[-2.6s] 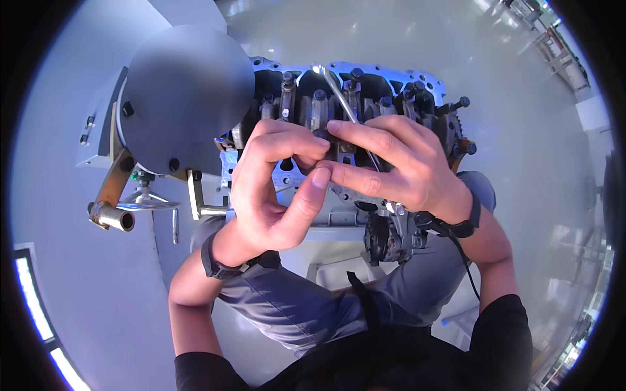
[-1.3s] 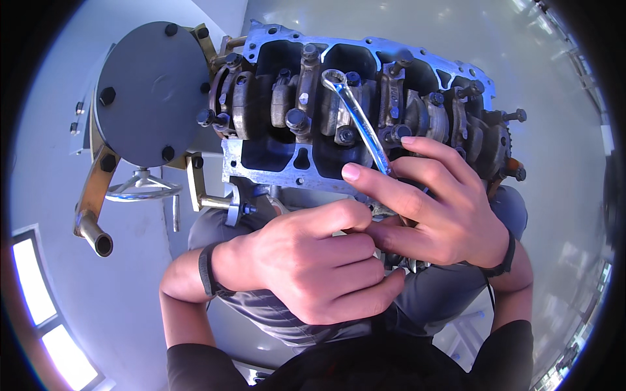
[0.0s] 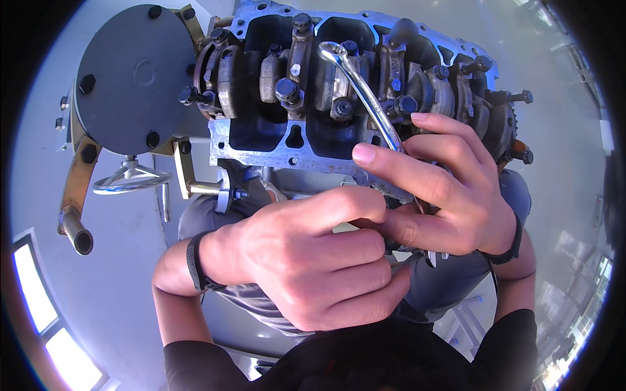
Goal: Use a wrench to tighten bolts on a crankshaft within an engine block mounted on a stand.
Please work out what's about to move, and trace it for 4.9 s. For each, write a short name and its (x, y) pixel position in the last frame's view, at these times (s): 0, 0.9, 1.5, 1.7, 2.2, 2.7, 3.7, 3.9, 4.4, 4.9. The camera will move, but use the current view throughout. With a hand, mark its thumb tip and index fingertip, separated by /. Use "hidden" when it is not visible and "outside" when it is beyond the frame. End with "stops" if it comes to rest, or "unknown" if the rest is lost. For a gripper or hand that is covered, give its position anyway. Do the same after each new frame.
silver combination wrench: (393, 143) (397, 141) (395, 149) (404, 139) (396, 150) (404, 142) (432, 163) (432, 170) (433, 165) (426, 177)
left hand: (373, 250)/(398, 267) (371, 254)/(398, 269) (370, 253)/(398, 266) (369, 253)/(398, 262) (370, 257)/(397, 258) (371, 257)/(396, 257) (375, 233)/(403, 224) (371, 219)/(395, 212) (364, 203)/(376, 191) (369, 203)/(376, 192)
right hand: (391, 204)/(388, 204) (388, 202)/(391, 209) (395, 202)/(387, 209) (398, 198)/(392, 203) (398, 210)/(394, 205) (399, 196)/(404, 178) (442, 238)/(473, 205) (435, 238)/(466, 206) (473, 211)/(478, 188) (437, 302)/(444, 259)

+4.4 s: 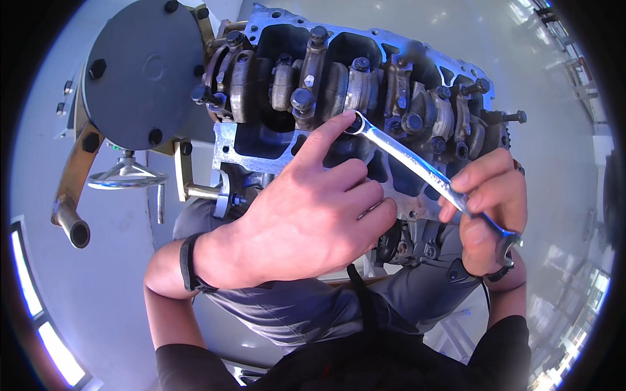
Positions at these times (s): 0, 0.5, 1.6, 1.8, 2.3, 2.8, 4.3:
silver combination wrench: (433, 179) (426, 190) (421, 192) (419, 193) (417, 192) stops
right hand: (470, 222)/(475, 201) (435, 308)/(442, 266) (423, 304)/(436, 266) (420, 297)/(433, 265) (416, 290)/(428, 266) (411, 296)/(423, 265) (411, 272)/(420, 256)

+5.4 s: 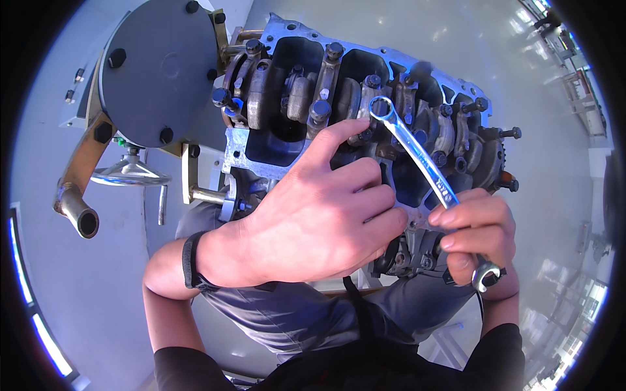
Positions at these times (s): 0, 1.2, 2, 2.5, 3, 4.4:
silver combination wrench: (438, 183) (376, 129) (396, 60) (394, 52) (333, 20) (278, 26)
left hand: (382, 224)/(388, 215) (350, 115)/(333, 64) (324, 58)/(328, 51) (335, 58)/(322, 50) (333, 33)/(326, 26) outside
right hand: (443, 262)/(448, 240) (355, 161)/(384, 151) (443, 79)/(446, 70) (450, 69)/(451, 41) (433, 98)/(444, 63) (421, 132)/(428, 92)

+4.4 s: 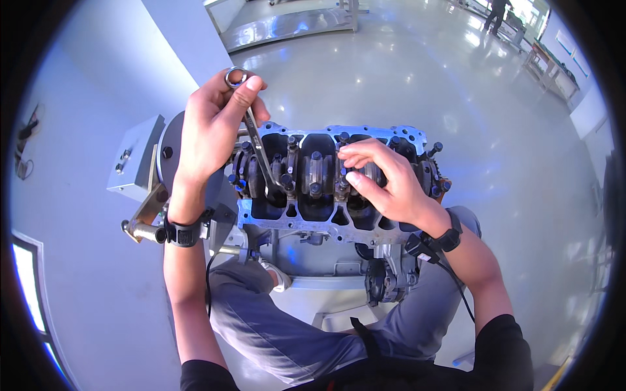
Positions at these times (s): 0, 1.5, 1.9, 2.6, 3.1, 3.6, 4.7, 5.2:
silver combination wrench: (255, 139) (334, 158) (340, 132) (337, 128) (335, 136) (336, 128) (334, 143) (325, 157)
left hand: (262, 80)/(261, 89) (302, 135)/(293, 130) (297, 152)/(304, 138) (296, 149)/(293, 137) (294, 147)/(293, 138) (294, 133)/(294, 122) (292, 144)/(291, 133) (291, 148)/(295, 140)
right hand: (350, 177)/(346, 151) (371, 175)/(363, 173) (376, 126)/(377, 112) (374, 109)/(381, 95) (380, 118)/(378, 106) (395, 116)/(388, 107) (380, 128)/(370, 125) (358, 163)/(347, 158)

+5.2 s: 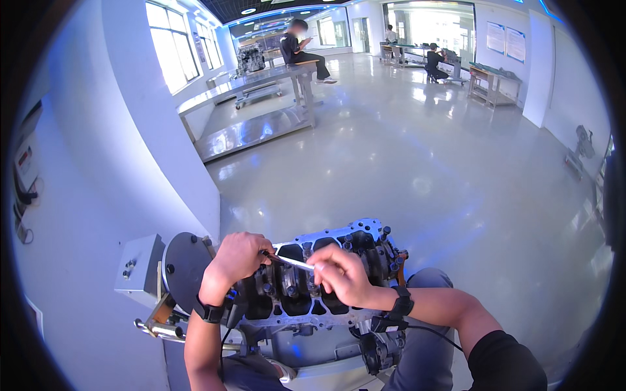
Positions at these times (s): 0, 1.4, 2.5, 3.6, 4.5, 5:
silver combination wrench: (296, 264) (306, 246) (300, 253) stops
right hand: (320, 264)/(311, 263) (335, 230)/(332, 216) (323, 244)/(318, 241) (322, 247)/(316, 244) (320, 249)/(316, 241) (323, 250)/(309, 241)

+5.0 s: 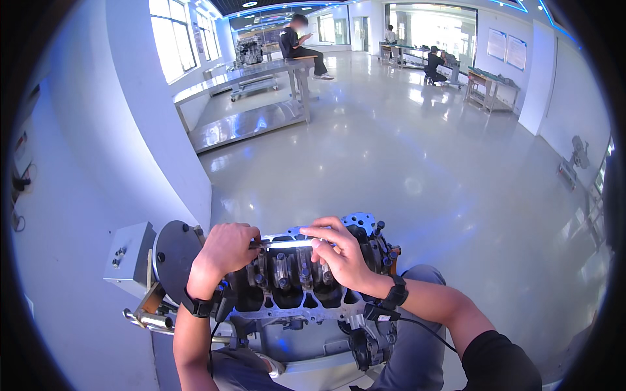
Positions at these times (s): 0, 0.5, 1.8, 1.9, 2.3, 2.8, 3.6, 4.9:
silver combination wrench: (290, 244) (293, 246) (287, 250) (287, 251) (291, 247) (289, 251) (288, 260) (294, 268)
right hand: (316, 242)/(303, 232) (311, 253)/(297, 234) (307, 266)/(291, 245) (306, 266)/(290, 249) (309, 255)/(303, 254) (305, 258)/(301, 256) (303, 264)/(299, 265) (304, 271)/(297, 266)

